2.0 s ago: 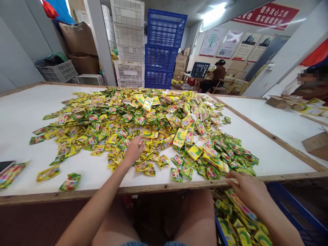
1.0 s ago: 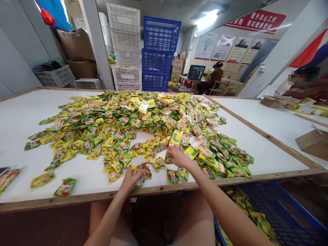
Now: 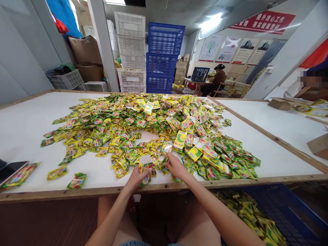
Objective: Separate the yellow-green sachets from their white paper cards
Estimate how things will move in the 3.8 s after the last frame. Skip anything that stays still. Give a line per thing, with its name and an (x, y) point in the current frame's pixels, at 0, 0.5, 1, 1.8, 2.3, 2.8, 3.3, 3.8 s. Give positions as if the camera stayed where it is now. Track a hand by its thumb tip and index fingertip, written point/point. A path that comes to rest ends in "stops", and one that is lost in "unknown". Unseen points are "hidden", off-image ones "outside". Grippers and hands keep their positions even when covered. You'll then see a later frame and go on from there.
bunch of yellow-green sachets: (164, 164) (148, 155) (144, 157) (144, 159) (146, 161) hidden hidden hidden
left hand: (152, 169)/(153, 168) (154, 169)/(152, 168) (153, 169)/(152, 169) (152, 169)/(153, 170) (151, 168)/(150, 163) stops
right hand: (165, 164)/(164, 159) (148, 154)/(146, 150) (146, 159)/(143, 158) (144, 160)/(143, 154) (148, 160)/(149, 158) (151, 162)/(151, 161) (149, 163)/(149, 164) (146, 162)/(149, 163)

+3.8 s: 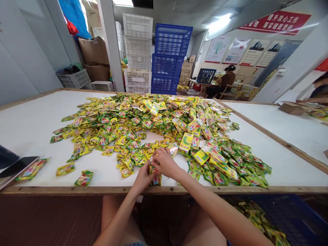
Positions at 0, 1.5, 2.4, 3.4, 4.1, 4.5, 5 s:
small yellow-green carton: (155, 173) (156, 175) (156, 174) (207, 183) hidden hidden hidden
small yellow-green carton: (173, 150) (173, 150) (173, 150) (173, 150) (173, 148) (165, 138) (156, 153)
bunch of yellow-green sachets: hidden hidden hidden hidden (176, 169) (178, 159) (182, 176)
left hand: (160, 172)/(158, 162) (155, 166)/(156, 164) (158, 172)/(156, 164) (179, 180)/(177, 167) (173, 153)/(171, 147) (161, 141)/(161, 142) (157, 159)/(156, 157)
right hand: (153, 163)/(155, 164) (159, 165)/(157, 165) (159, 169)/(157, 164) (216, 184)/(215, 175) (175, 169)/(175, 167) (177, 161)/(176, 159) (183, 179)/(180, 175)

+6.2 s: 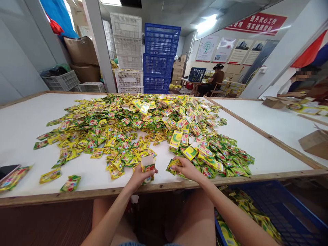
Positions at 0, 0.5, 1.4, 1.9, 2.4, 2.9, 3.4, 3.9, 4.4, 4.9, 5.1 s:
small yellow-green carton: (148, 169) (154, 171) (153, 172) (152, 171) (153, 171) (150, 173) (149, 173) (150, 173) (184, 175) hidden hidden
bunch of yellow-green sachets: (174, 166) (157, 161) (154, 164) hidden hidden hidden hidden hidden hidden hidden hidden
left hand: (156, 170)/(155, 167) (163, 172)/(160, 168) (161, 171)/(159, 168) (161, 171)/(161, 168) (160, 170)/(158, 164) (153, 169)/(151, 165) (149, 165)/(150, 164) (150, 164)/(151, 163) (156, 172)/(153, 160) (157, 175)/(158, 173) (156, 174)/(158, 173)
right hand: (171, 166)/(171, 163) (159, 160)/(156, 154) (154, 160)/(154, 160) (155, 161)/(155, 160) (158, 166)/(158, 162) (156, 164)/(154, 164) (153, 164)/(151, 164) (153, 164)/(152, 163) (192, 171)/(190, 168) (175, 146)/(181, 141) (169, 143)/(175, 136)

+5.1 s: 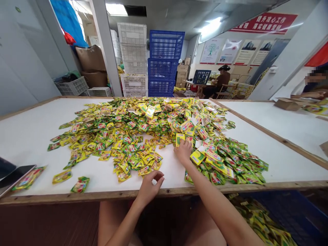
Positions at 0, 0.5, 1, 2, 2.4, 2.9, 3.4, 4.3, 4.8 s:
small yellow-green carton: (180, 141) (163, 162) (147, 173) (151, 170) (152, 171) (152, 170) (154, 177) (154, 173) (156, 174)
bunch of yellow-green sachets: hidden (180, 154) (180, 154) (180, 155) (165, 159) (164, 162) (157, 163) (154, 163) (158, 164)
left hand: (164, 178)/(165, 177) (156, 168)/(152, 162) (151, 170)/(149, 168) (156, 170)/(155, 168) (157, 172)/(157, 169) (158, 172)/(158, 167) (162, 173)/(161, 171) stops
right hand: (176, 147)/(182, 140) (174, 164)/(174, 163) (157, 153)/(157, 153) (180, 155)/(179, 155) (168, 155)/(168, 155) (165, 161)/(165, 159) (161, 162)/(157, 162) (159, 167)/(156, 164) (163, 165)/(159, 162)

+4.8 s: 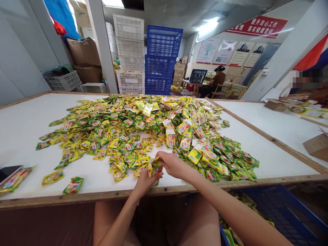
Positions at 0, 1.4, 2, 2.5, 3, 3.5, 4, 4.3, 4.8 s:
left hand: (161, 173)/(161, 171) (161, 172)/(161, 167) (159, 171)/(158, 164) (159, 172)/(158, 166) (157, 170)/(156, 163) (157, 170)/(154, 162) (156, 171)/(156, 167) (155, 171)/(153, 162) (155, 168)/(156, 167)
right hand: (161, 164)/(157, 161) (162, 171)/(160, 162) (161, 164)/(159, 161) (158, 167)/(157, 167) (157, 168)/(156, 166) (162, 168)/(160, 168) (162, 165)/(157, 167) (161, 166)/(161, 159) (159, 167)/(158, 167)

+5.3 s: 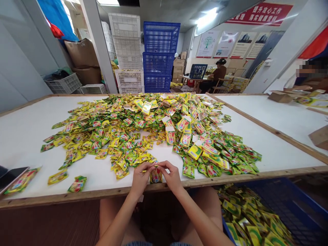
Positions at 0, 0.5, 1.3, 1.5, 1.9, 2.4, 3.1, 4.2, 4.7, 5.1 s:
small yellow-green carton: (156, 175) (198, 171) hidden hidden hidden hidden hidden hidden hidden hidden
small yellow-green carton: (208, 147) (208, 147) (201, 146) (202, 148) (160, 172) (151, 163) (138, 166) (142, 170) (143, 169) (146, 171)
bunch of yellow-green sachets: hidden hidden hidden hidden hidden hidden (153, 162) (191, 169) (188, 172) (175, 164)
left hand: (155, 168)/(157, 167) (154, 168)/(151, 159) (157, 171)/(158, 169) (157, 171)/(158, 169) (157, 177)/(160, 165) (151, 168)/(146, 159) (140, 163)/(141, 159) (146, 167)/(147, 163) (148, 169)/(150, 165) (145, 164)/(154, 169)
right hand: (160, 167)/(158, 166) (205, 171)/(200, 163) (202, 152)/(203, 145) (204, 153)/(203, 144) (172, 166)/(162, 161) (154, 172)/(154, 168) (154, 164)/(157, 161) (194, 166)/(194, 163) (186, 172)/(191, 166) (175, 164)/(175, 160)

